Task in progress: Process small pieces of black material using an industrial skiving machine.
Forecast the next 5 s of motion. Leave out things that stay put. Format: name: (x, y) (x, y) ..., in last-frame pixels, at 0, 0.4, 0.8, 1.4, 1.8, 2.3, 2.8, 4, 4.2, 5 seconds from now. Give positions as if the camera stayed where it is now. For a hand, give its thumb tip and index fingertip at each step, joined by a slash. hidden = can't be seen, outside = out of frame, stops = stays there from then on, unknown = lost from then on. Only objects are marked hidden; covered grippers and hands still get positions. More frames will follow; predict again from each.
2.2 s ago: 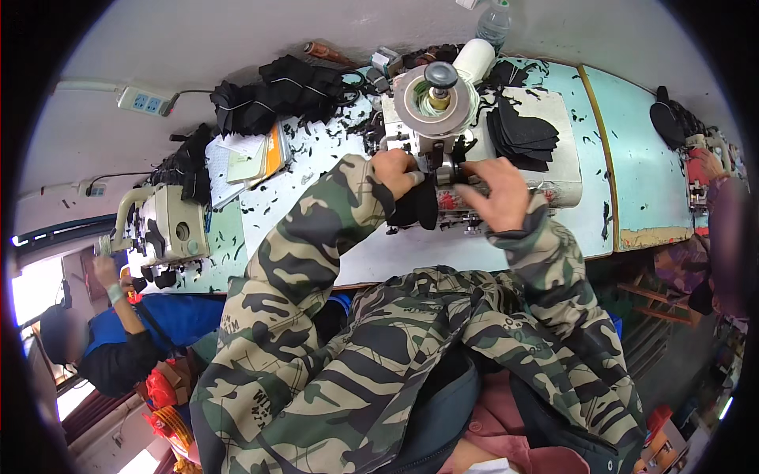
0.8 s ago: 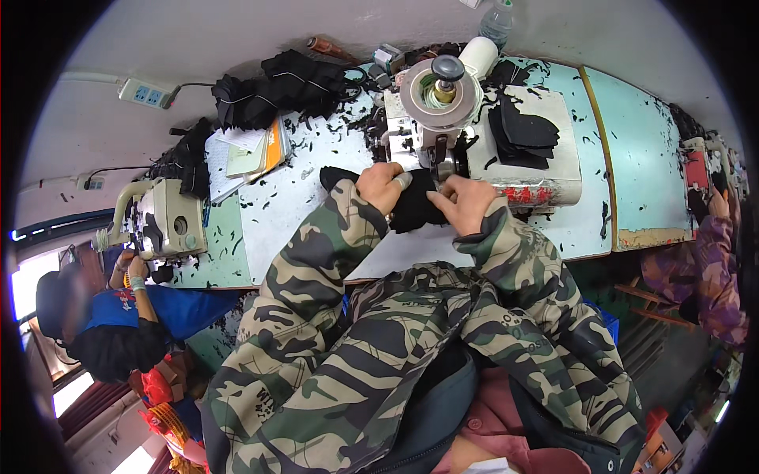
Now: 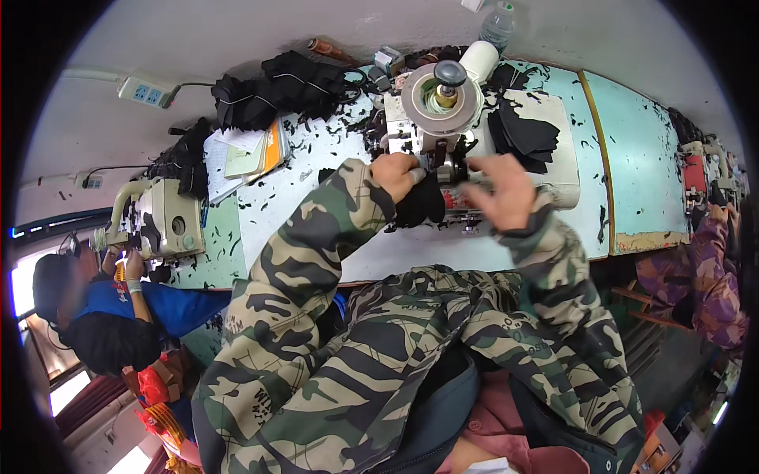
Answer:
small handful of black pieces: (419, 204) (416, 208) (410, 203) (420, 203) (406, 212) (418, 217) (424, 242) (398, 206) (428, 214) (422, 201)
left hand: (417, 173)/(414, 172) (425, 177)/(420, 173) (421, 177)/(417, 177) (423, 174)/(418, 171) (416, 201)/(417, 202) (417, 198)/(417, 207) (435, 229)/(433, 236) (422, 181)/(412, 182) (432, 182)/(425, 188) (410, 179)/(406, 176)
right hand: (471, 187)/(474, 160) (453, 201)/(461, 170) (457, 198)/(460, 175) (463, 191)/(468, 162) (523, 147)/(525, 130) (475, 188)/(470, 168) (539, 106)/(541, 93) (528, 148)/(522, 133) (461, 216)/(460, 204) (448, 211)/(449, 193)

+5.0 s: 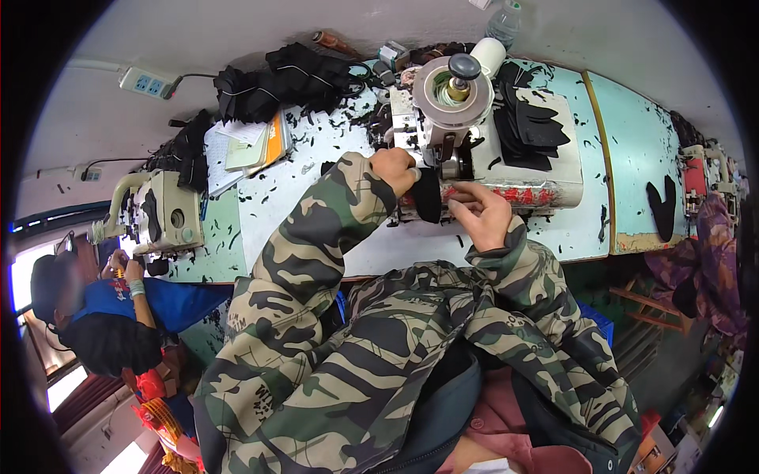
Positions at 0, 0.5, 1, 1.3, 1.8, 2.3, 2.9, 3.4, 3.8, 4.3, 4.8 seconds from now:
stack of black curved pieces: (527, 130) (527, 130) (513, 120) (517, 105) (553, 159) (563, 131) (548, 154) (364, 234) (362, 213) stops
small handful of black pieces: (426, 196) (444, 195) hidden hidden hidden hidden hidden hidden hidden hidden hidden
black curved piece: hidden hidden hidden hidden hidden hidden hidden hidden hidden (398, 226) (405, 180)
left hand: (414, 172)/(410, 170) (420, 163)/(416, 170) (334, 181)/(319, 145) (348, 185)/(323, 153) (522, 142)/(516, 135) (522, 118)/(518, 107) (507, 186)/(505, 148) (349, 249)/(347, 231) (361, 214)/(357, 186) (378, 226)/(383, 216) (418, 166)/(414, 176)
right hand: (452, 206)/(453, 188) (461, 194)/(463, 172) (519, 146)/(527, 124) (517, 138)/(524, 119) (553, 164)/(538, 140) (555, 132)/(535, 120) (520, 173)/(524, 139) outside (415, 449)/(378, 435) (423, 243)/(417, 227) (419, 199)/(415, 183)

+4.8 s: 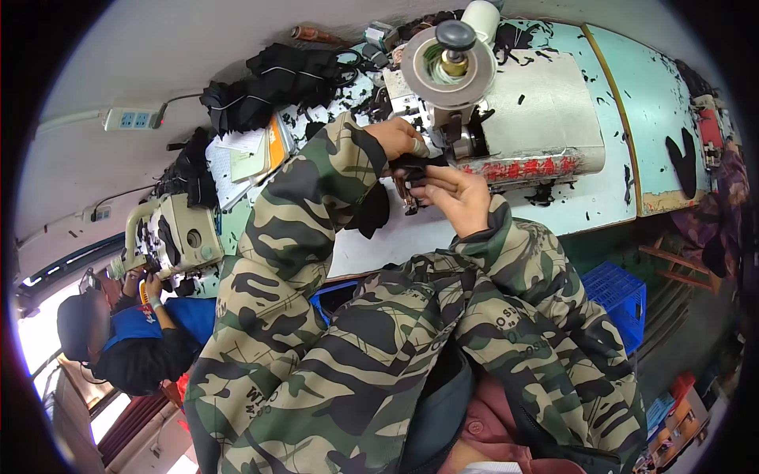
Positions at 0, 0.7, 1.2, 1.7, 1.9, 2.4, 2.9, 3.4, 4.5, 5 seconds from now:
black curved piece: (417, 165) (438, 165) (460, 161) (541, 119) (541, 120) (541, 120) (541, 120) (541, 120) hidden hidden
black curved piece: hidden hidden hidden hidden hidden (348, 174) (415, 177) (460, 167) (542, 116) (542, 116)
black curved piece: hidden hidden hidden hidden hidden hidden hidden hidden (411, 175) (445, 158)
left hand: (428, 148)/(426, 159) (429, 153)/(431, 160) (439, 152)/(439, 159) (368, 214)/(358, 203) (354, 196)/(344, 189) (346, 179)/(340, 175) (423, 154)/(426, 171) (439, 151)/(440, 160) (422, 157)/(424, 168) (438, 148)/(440, 156)
right hand: (434, 184)/(427, 167) (471, 162)/(484, 128) (474, 174)/(481, 144) (541, 155)/(545, 134) (496, 191)/(495, 177) (468, 57)/(468, 22) (438, 185)/(433, 168) (466, 169)/(473, 150) (440, 183)/(434, 167) (465, 169)/(475, 140)

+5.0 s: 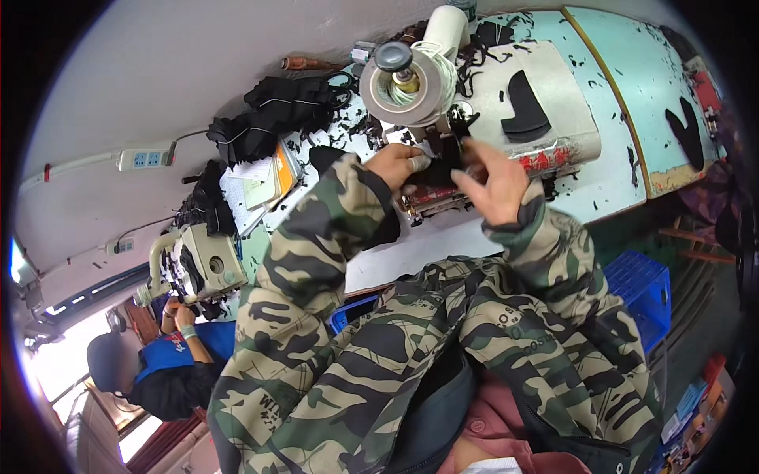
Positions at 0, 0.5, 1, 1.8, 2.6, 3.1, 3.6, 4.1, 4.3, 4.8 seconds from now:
black curved piece: (440, 166) (530, 107) (527, 106) (527, 106) (527, 106) (527, 106) hidden hidden hidden hidden
black curved piece: hidden hidden hidden (424, 198) (447, 186) (472, 153) (532, 106) stops
black curved piece: hidden hidden hidden hidden hidden hidden hidden (405, 185) (434, 173) (454, 170)
left hand: (430, 158)/(434, 165) (372, 220)/(364, 212) (367, 214)/(368, 209) (421, 189)/(426, 197) (430, 179)/(438, 186) (378, 157)/(378, 158) (377, 216)/(378, 207) (410, 169)/(415, 175) (421, 159)/(425, 166) (430, 164)/(428, 161)
right hand: (457, 175)/(464, 144) (532, 120)/(530, 105) (462, 219)/(460, 209) (449, 190)/(444, 175) (458, 171)/(463, 143) (505, 155)/(504, 145) (462, 226)/(456, 212) (435, 190)/(428, 171) (454, 175)/(455, 148) (461, 156)/(464, 128)

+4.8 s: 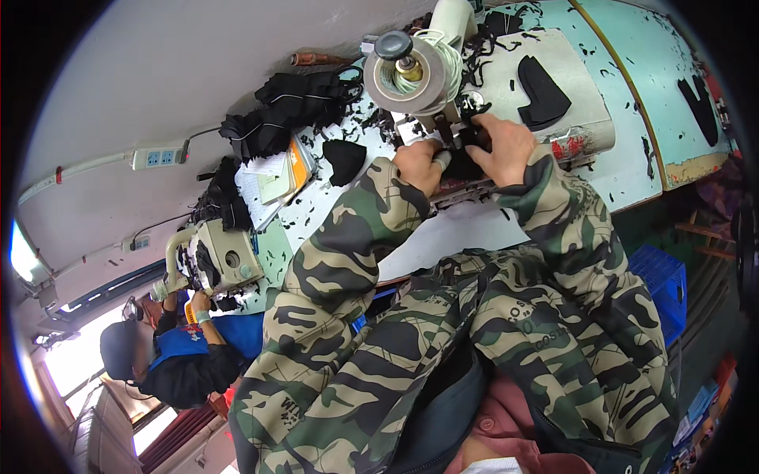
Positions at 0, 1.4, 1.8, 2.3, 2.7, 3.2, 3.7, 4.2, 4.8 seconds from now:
black curved piece: (464, 160) (543, 95) (543, 95) hidden hidden hidden hidden hidden hidden
black curved piece: hidden (449, 166) (554, 62) (546, 93) stops
left hand: (440, 155)/(438, 152) (425, 159)/(426, 163) (388, 201)/(379, 175) (372, 136)/(375, 133) (378, 129)/(386, 135) (376, 129)/(388, 140) (375, 127)/(387, 140) (377, 131)/(385, 136) (392, 200)/(385, 191)
right hand: (471, 146)/(473, 118) (469, 153)/(472, 140) (546, 101)/(548, 84) (495, 200)/(506, 195) (499, 197)/(506, 192) (494, 199)/(499, 195) (496, 194)/(501, 189) stops

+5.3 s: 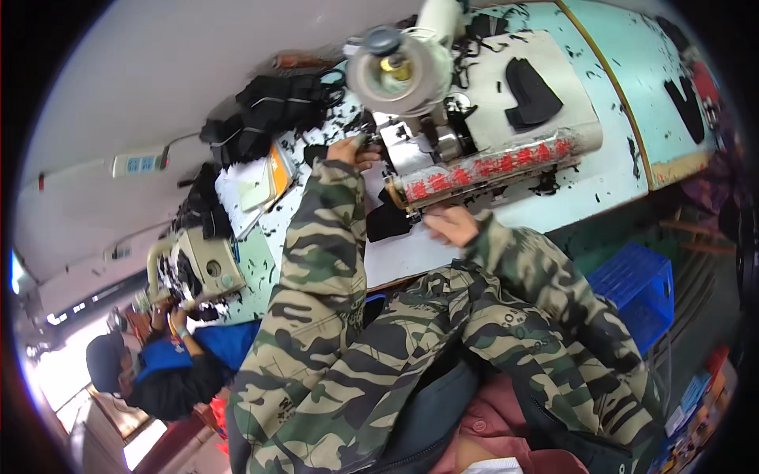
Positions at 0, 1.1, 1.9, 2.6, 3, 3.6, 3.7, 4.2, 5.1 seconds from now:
black curved piece: hidden hidden hidden hidden hidden (412, 191) (403, 184) (450, 156) (529, 95)
left hand: (357, 137)/(364, 142) (337, 160)/(337, 144) (353, 144)/(358, 141) (358, 161)/(352, 148) (363, 228)/(362, 212) (409, 189)/(413, 200) (405, 173)/(410, 183) (425, 157)/(431, 167) (375, 220)/(380, 213)
right hand: (426, 219)/(425, 217) (392, 230)/(395, 232) (400, 226)/(402, 233) (409, 217)/(410, 217) (452, 231)/(455, 225) (434, 198)/(431, 184) (423, 199)/(418, 184) (461, 165)/(465, 146) (458, 232)/(457, 223)

